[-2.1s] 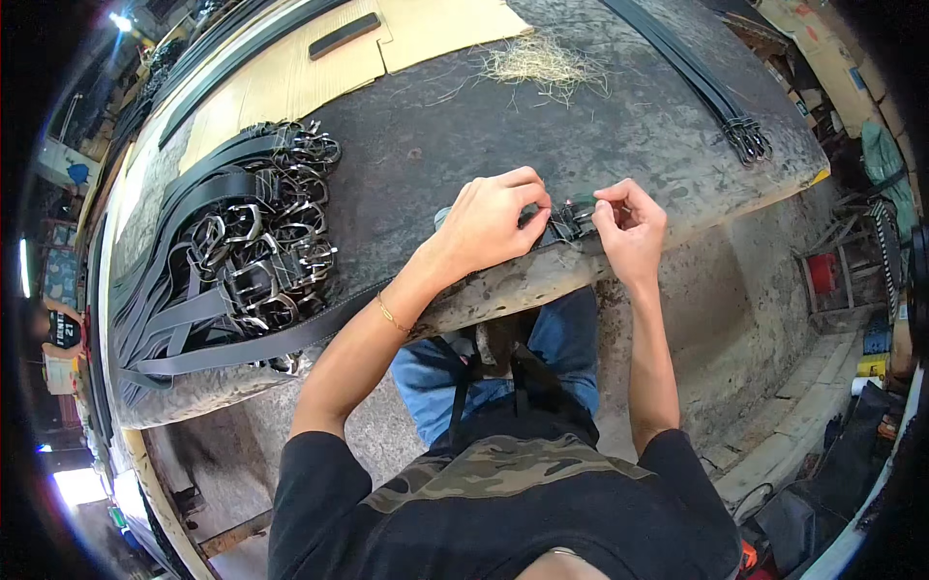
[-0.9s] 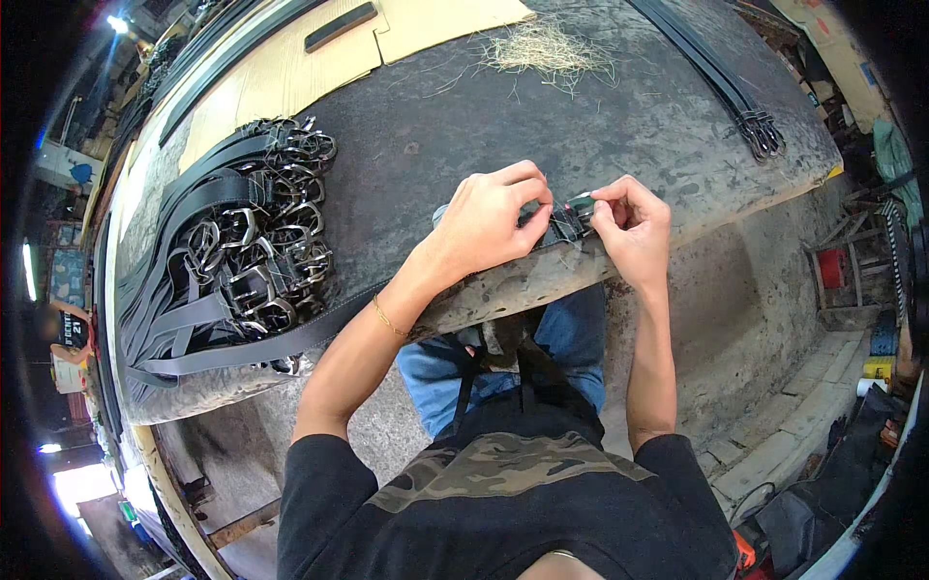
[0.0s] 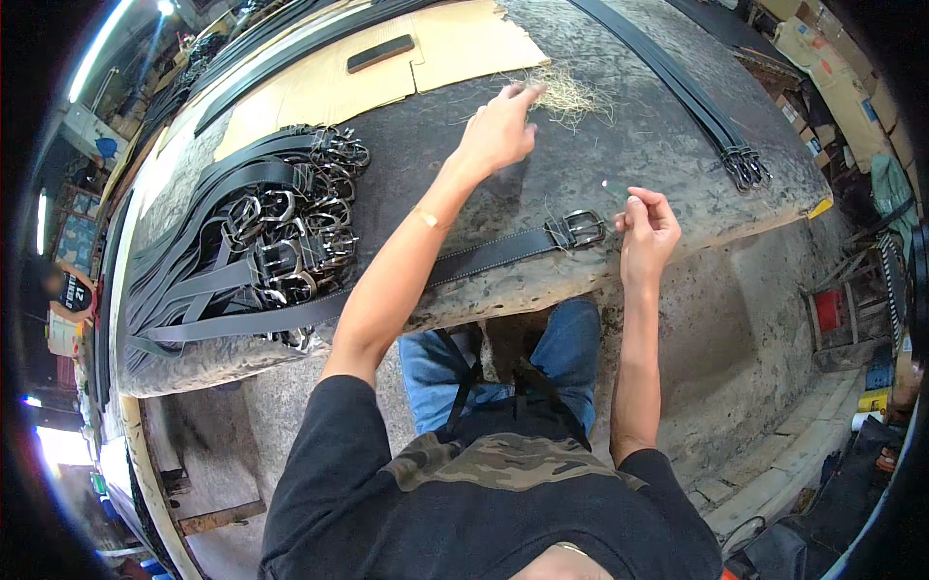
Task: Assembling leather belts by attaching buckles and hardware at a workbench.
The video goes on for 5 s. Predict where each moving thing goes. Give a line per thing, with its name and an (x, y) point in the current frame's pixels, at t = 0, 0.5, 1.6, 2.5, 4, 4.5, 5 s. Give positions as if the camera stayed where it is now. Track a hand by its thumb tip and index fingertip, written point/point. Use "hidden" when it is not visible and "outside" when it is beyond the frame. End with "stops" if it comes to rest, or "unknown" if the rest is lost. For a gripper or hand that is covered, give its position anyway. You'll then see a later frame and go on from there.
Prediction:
black leather belt with metal buckle: (331, 307) (355, 295) (365, 297) stops
small green stick with glowing tip: (618, 190) (624, 187) (562, 239) (561, 239) (584, 243) stops
small gray cloth: (460, 233) (464, 238) hidden (449, 258) (455, 222) stops
left hand: (524, 119)/(526, 97) (556, 258)/(562, 246) unknown
right hand: (632, 196)/(628, 191) (638, 195)/(635, 187) (579, 240)/(582, 237) (577, 240)/(580, 236) (597, 242)/(598, 235) stops

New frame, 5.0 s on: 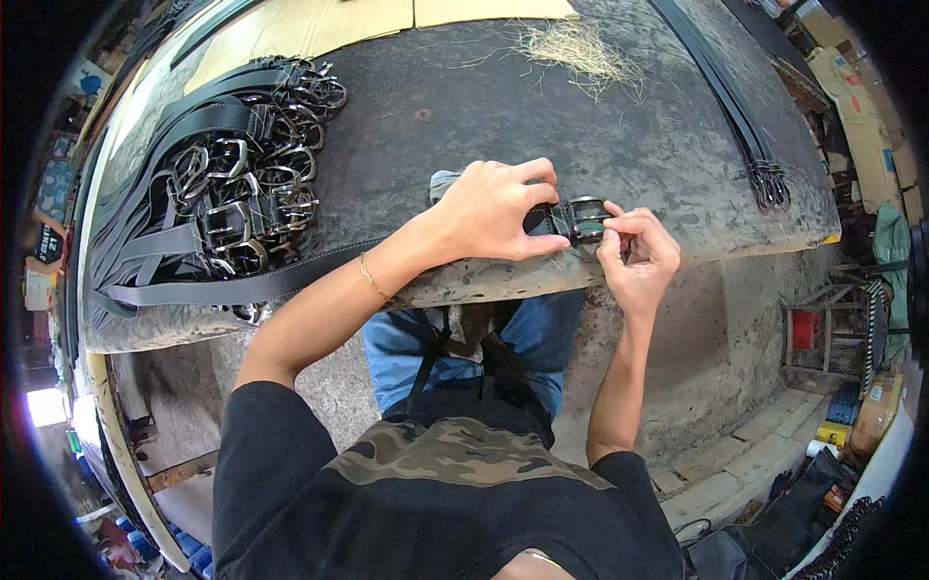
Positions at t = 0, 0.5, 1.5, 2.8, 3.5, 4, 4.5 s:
small green stick with glowing tip: (589, 228) (589, 230) (568, 212) (615, 188) (645, 160) (648, 168) (638, 162)
small gray cloth: (441, 183) (441, 184) (434, 187) hidden (413, 205) (406, 201) (399, 198)
left hand: (555, 244)/(545, 204) (553, 243)/(542, 206) (524, 218)/(524, 208) (527, 170)/(527, 161) (537, 227)/(542, 192) (544, 224)/(559, 194) (523, 197)/(505, 164)
right hand: (607, 229)/(610, 224) (602, 230)/(605, 228) (580, 210)/(585, 204) (632, 200)/(636, 190) (655, 181)/(659, 170) (656, 189)/(661, 178) (646, 181)/(652, 172)

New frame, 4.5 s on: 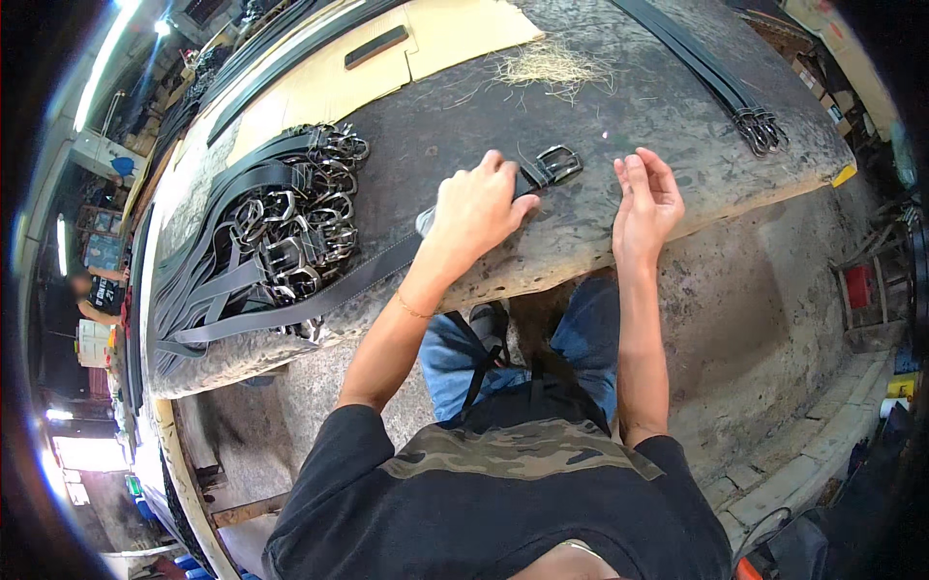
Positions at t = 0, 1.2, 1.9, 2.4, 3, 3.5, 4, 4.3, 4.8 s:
black leather belt with metal buckle: (363, 275) (340, 303) (379, 289) (390, 286) (390, 286) (392, 292) (393, 293) (392, 293) (390, 286)
small green stick with glowing tip: (618, 144) (700, 206) (673, 155) (595, 155) (587, 156) (576, 183) stops
small gray cloth: (425, 222) (451, 197) (460, 220) stops
left hand: (529, 201)/(508, 177) (570, 198)/(544, 180) (551, 199)/(545, 196) (556, 201)/(547, 197) (550, 207)/(544, 201) stops
right hand: (630, 158)/(635, 149) (709, 219)/(710, 209) (682, 171)/(685, 157) (608, 161)/(607, 156) (601, 161)/(600, 157) (588, 183)/(594, 181) (582, 192)/(590, 187) (580, 191)/(588, 187) (583, 184)/(588, 182)

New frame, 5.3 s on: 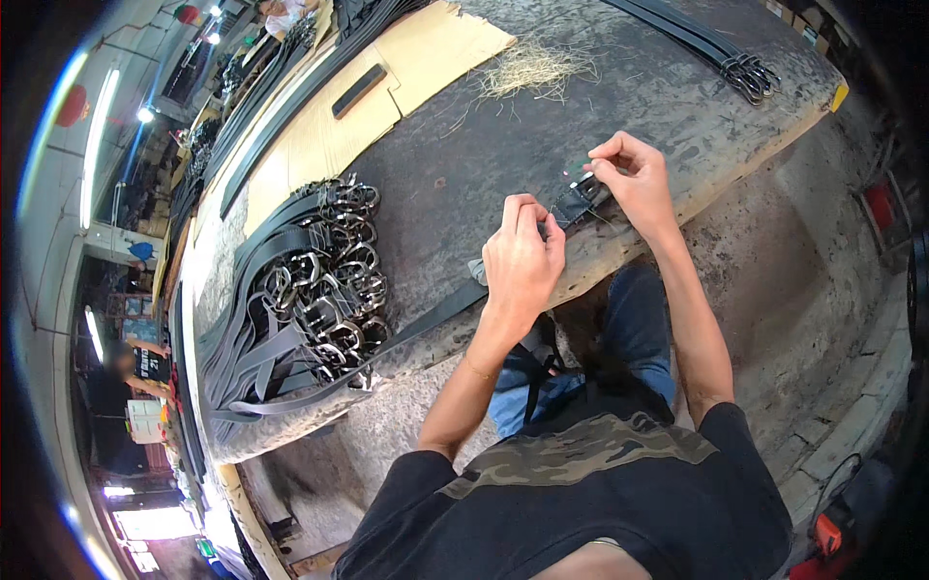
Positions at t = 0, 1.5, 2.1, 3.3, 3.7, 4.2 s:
black leather belt with metal buckle: (428, 322) (430, 325) (460, 304) (425, 341) (424, 343) (405, 331)
small green stick with glowing tip: (581, 165) (607, 172) (629, 142) (576, 201) (576, 201) (605, 151)
small gray cloth: (478, 270) (477, 262) (418, 172) (474, 255) (474, 255) (438, 213)
left hand: (549, 221)/(542, 218) (538, 193)/(529, 189) (495, 129)/(501, 114) (553, 222)/(547, 218) (552, 220)/(547, 216) (502, 137)/(501, 141)
right hand: (590, 167)/(594, 165) (615, 175)/(616, 172) (641, 143)/(640, 140) (586, 195)/(589, 192) (585, 195)/(587, 191) (620, 150)/(618, 149)

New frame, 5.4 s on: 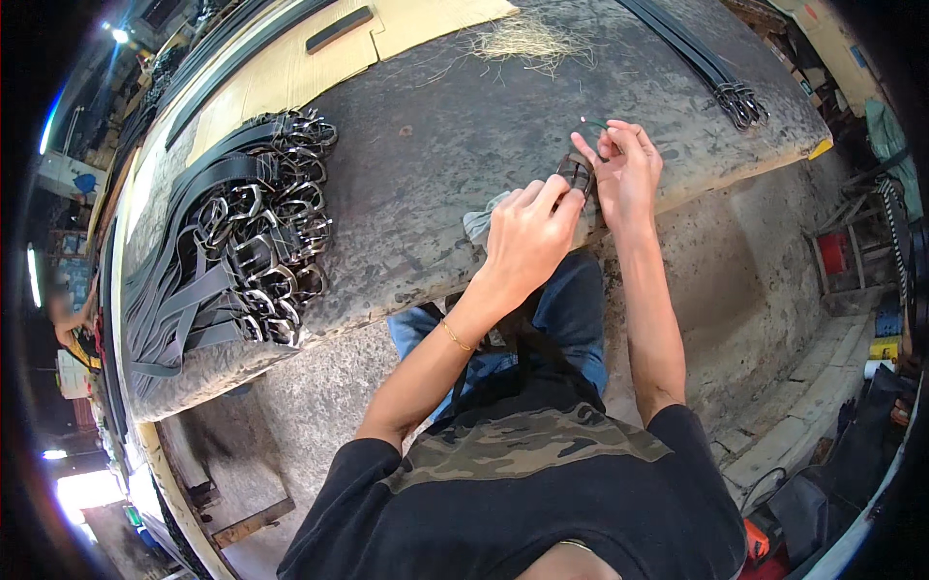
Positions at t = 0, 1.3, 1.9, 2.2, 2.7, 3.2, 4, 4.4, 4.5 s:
black leather belt with metal buckle: (575, 177) (557, 227) (562, 218) (567, 214) (573, 207) stops
small green stick with glowing tip: (595, 123) (593, 185) (691, 147) (712, 154) (712, 170) stops
left hand: (577, 208)/(574, 201) (557, 205)/(556, 196) (557, 189)/(554, 187) (560, 188)/(554, 186) stops
right hand: (609, 130)/(610, 127) (601, 203)/(605, 201) (703, 171)/(703, 158) (724, 144)/(721, 136) (711, 154)/(711, 147) (708, 155)/(705, 141) (714, 153)/(709, 148) (712, 151)/(708, 142) (695, 136)/(694, 127)

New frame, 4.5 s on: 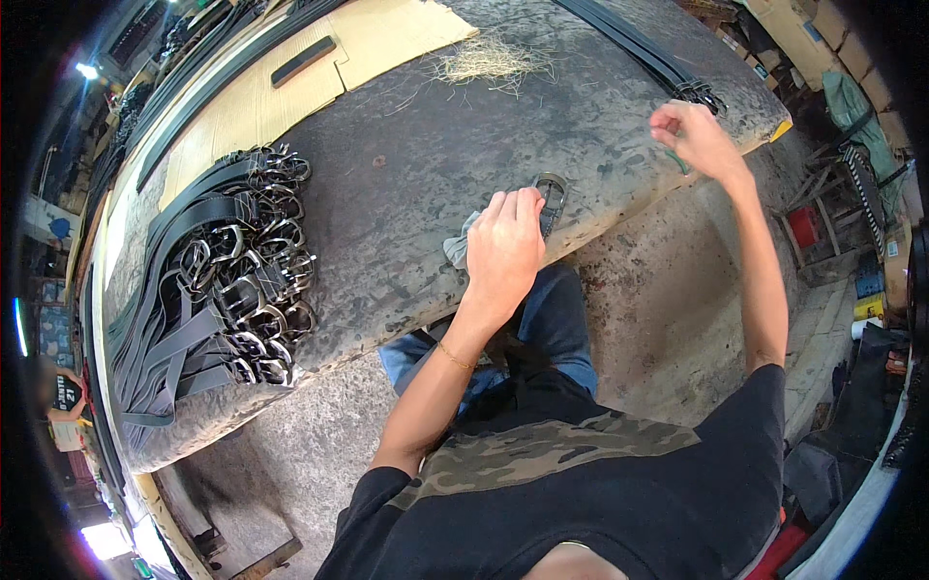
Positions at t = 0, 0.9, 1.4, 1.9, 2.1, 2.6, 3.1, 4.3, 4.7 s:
black leather belt with metal buckle: (547, 220) (468, 328) (474, 319) (450, 331) (425, 341) (468, 382) (505, 426) (526, 380) (677, 18)
left hand: (539, 204)/(533, 202) (438, 42)/(446, 30) (476, 356)/(447, 338) (429, 372)/(421, 360) (408, 382)/(398, 370) (392, 418)/(377, 405) (455, 456)/(436, 448) unknown
right hand: (657, 137)/(655, 128) (540, 200)/(536, 184) (552, 244)/(526, 196) (524, 198)/(533, 185) (524, 190)/(553, 186) (627, 296)/(627, 288) (689, 331)/(686, 331) (762, 265)/(737, 264) (757, 182)/(746, 190)

